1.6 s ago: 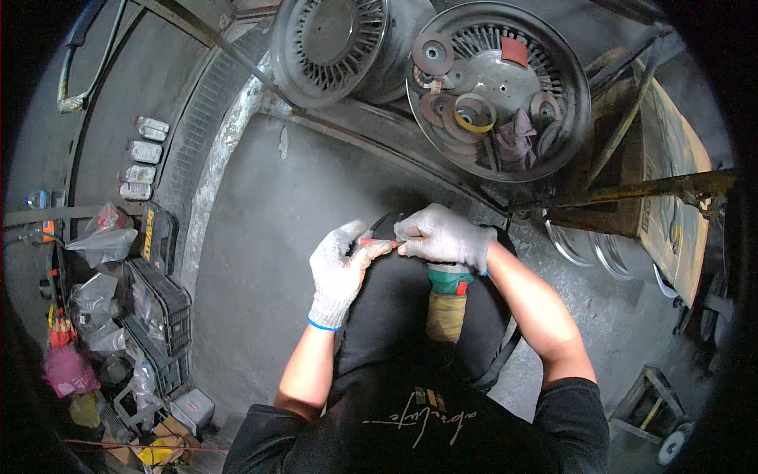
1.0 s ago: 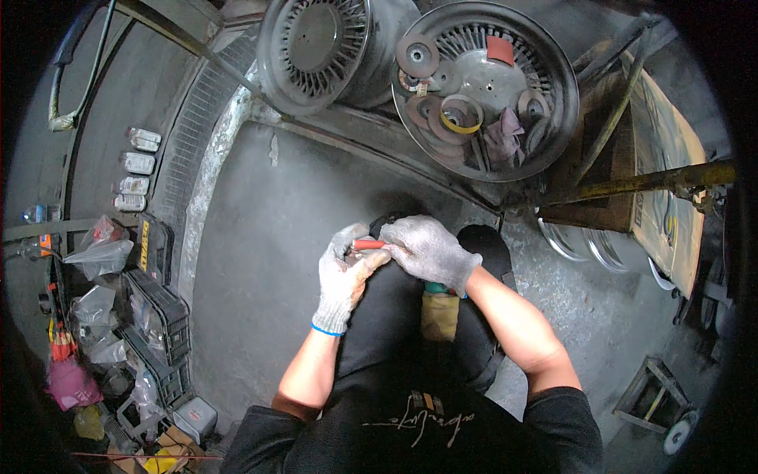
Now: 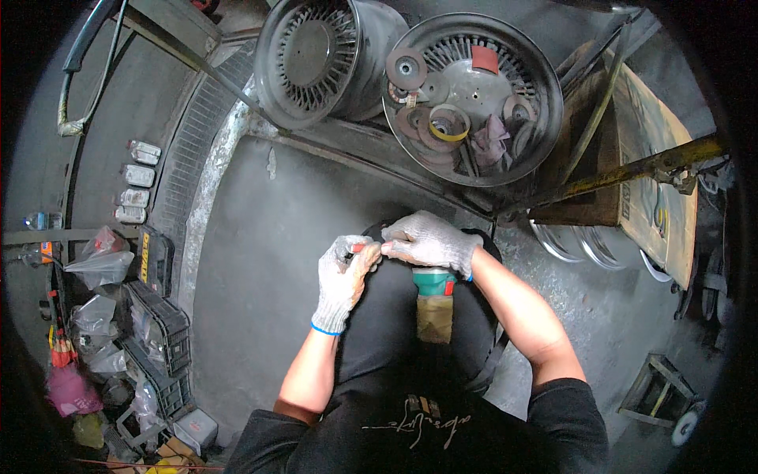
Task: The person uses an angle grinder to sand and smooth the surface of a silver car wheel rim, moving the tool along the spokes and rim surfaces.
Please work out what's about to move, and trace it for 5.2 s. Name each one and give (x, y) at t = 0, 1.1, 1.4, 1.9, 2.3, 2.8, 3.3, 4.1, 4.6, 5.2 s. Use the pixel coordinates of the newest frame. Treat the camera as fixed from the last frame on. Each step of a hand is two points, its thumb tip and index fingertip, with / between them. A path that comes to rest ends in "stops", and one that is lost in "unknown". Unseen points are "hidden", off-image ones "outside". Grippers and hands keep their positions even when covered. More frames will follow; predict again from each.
yellow masking tape roll: (449, 122) (449, 122) (449, 122) (449, 123) (405, 196) (384, 226) (374, 226) stops
right hand: (385, 251)/(400, 244) (382, 253)/(402, 243) (384, 253)/(401, 242) (455, 144)/(463, 131) (429, 192)/(416, 182) (394, 232)/(395, 217) (393, 238)/(394, 228) (393, 239)/(392, 221) (399, 245)/(394, 223) (400, 254)/(395, 233)

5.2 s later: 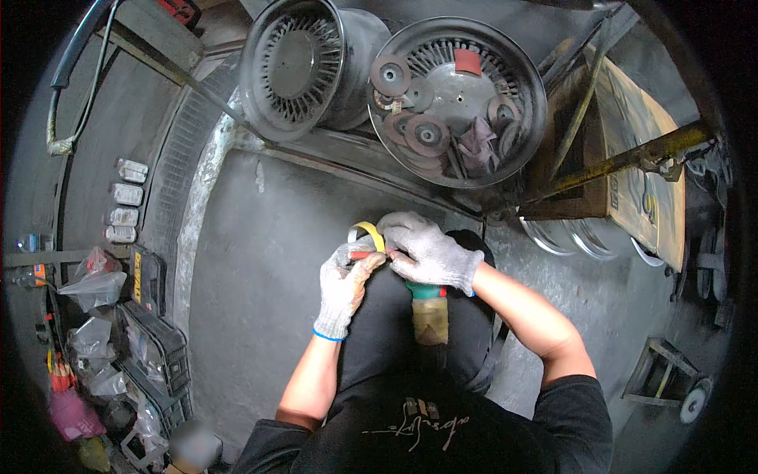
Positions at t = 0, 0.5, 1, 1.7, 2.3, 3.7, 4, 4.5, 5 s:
yellow masking tape roll: (365, 239) (370, 240) (368, 241) (354, 272) (364, 275) (363, 249) (364, 249) (358, 248) (365, 266)
left hand: (374, 257)/(373, 248) (367, 259)/(363, 247) (361, 260)/(359, 249) (360, 281)/(327, 255) (374, 290)/(340, 254) (369, 267)/(337, 243) (373, 271)/(343, 243) (368, 270)/(340, 244) (378, 283)/(346, 240)

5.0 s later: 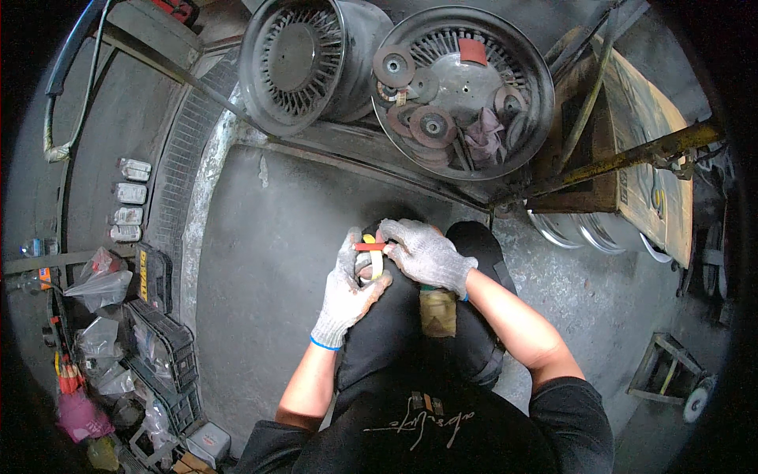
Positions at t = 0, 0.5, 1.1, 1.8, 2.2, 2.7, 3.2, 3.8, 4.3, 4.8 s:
yellow masking tape roll: (371, 261) (363, 245) (361, 255) (368, 268) (370, 262) (372, 254) (371, 253) (371, 253) (369, 269) (372, 263)
left hand: (384, 277)/(351, 234) (379, 263)/(355, 225) (372, 252)/(371, 246) (383, 263)/(362, 247) (387, 258)/(341, 232) (380, 253)/(366, 237) (380, 249)/(372, 246) (377, 250)/(369, 242) (382, 278)/(375, 279) (385, 276)/(375, 278)
right hand: (389, 248)/(383, 235) (387, 252)/(381, 239) (386, 253)/(384, 241) (387, 249)/(394, 243) (388, 249)/(393, 242) (388, 247)/(390, 237) (382, 247)/(394, 242) (388, 252)/(383, 243) (388, 255)/(382, 241) (396, 265)/(384, 249)

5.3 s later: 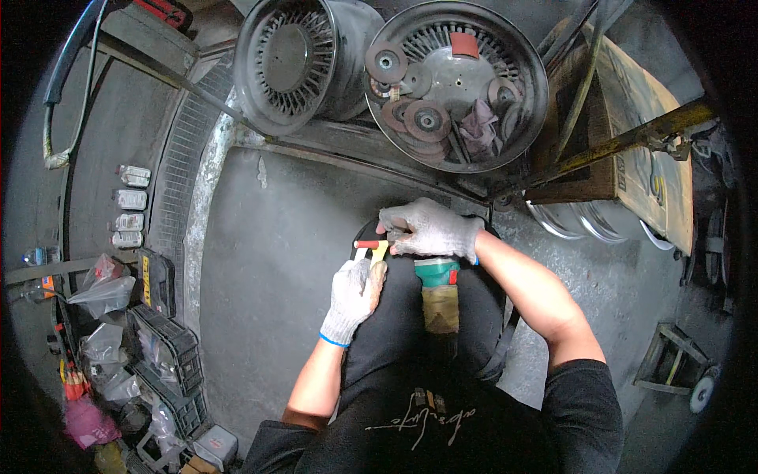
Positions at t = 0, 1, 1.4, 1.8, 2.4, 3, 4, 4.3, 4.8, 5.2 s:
yellow masking tape roll: (372, 257) (384, 266) (384, 257) (377, 260) (380, 259) (381, 243) (385, 257) (382, 253) (393, 267) (394, 262)
red sandpaper roll: (367, 244) (366, 243) (382, 245) (370, 246) (370, 252) (374, 251) (374, 244) (371, 243) (372, 243) (388, 245)
left hand: (381, 267)/(377, 271) (401, 289)/(390, 288) (395, 277)/(387, 279) (393, 276)/(386, 278) (396, 274)/(390, 272) (395, 263)/(392, 254) (399, 271)/(390, 273) (392, 267)/(388, 265) (412, 291)/(400, 294) (408, 285)/(400, 285)
right hand: (396, 249)/(387, 231) (402, 254)/(399, 236) (413, 260)/(416, 247) (407, 257)/(405, 238) (414, 257)/(411, 242) (414, 265)/(415, 249) (413, 263)/(413, 249) (412, 250)/(412, 235) (407, 251)/(415, 238) (418, 261)/(421, 246)

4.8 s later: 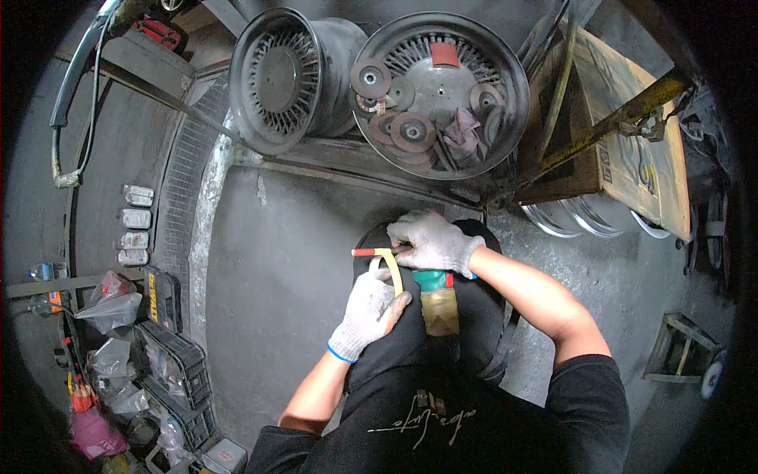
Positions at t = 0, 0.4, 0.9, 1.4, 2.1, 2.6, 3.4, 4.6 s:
yellow masking tape roll: (386, 275) (388, 270) (378, 266) (370, 269) (368, 263) (348, 263) (328, 170) (423, 100)
left hand: (405, 296)/(394, 300) (402, 291)/(394, 292) (393, 283)/(383, 286) (382, 275)/(374, 288) (380, 268)/(374, 272) (377, 264)/(367, 270) (349, 190)/(338, 175) (364, 253)/(363, 223)
right hand: (398, 258)/(405, 246) (409, 267)/(412, 253) (407, 268)/(409, 257) (399, 266)/(402, 253) (392, 263)/(395, 251) (379, 262)/(386, 252) (385, 277)/(388, 227) (395, 257)/(398, 245)

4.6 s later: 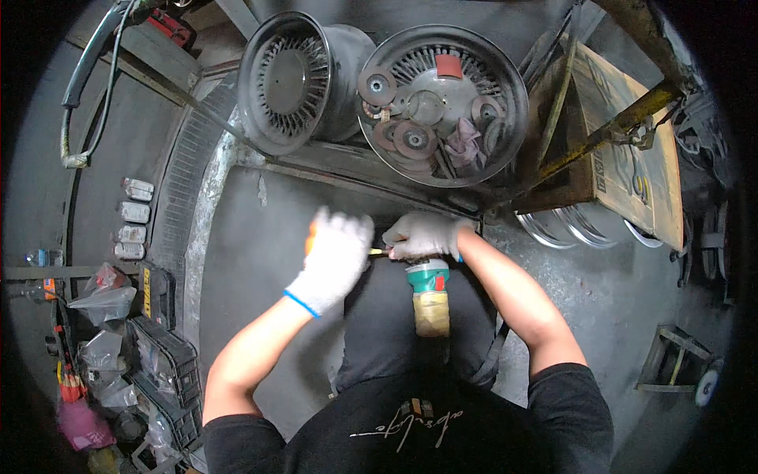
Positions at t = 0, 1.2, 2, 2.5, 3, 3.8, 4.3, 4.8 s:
green angle grinder: (429, 286) (428, 313) hidden hidden hidden hidden hidden hidden
left hand: (362, 254)/(363, 225) (362, 264)/(361, 263) unknown
right hand: (393, 260)/(396, 249) (393, 292)/(399, 263) unknown

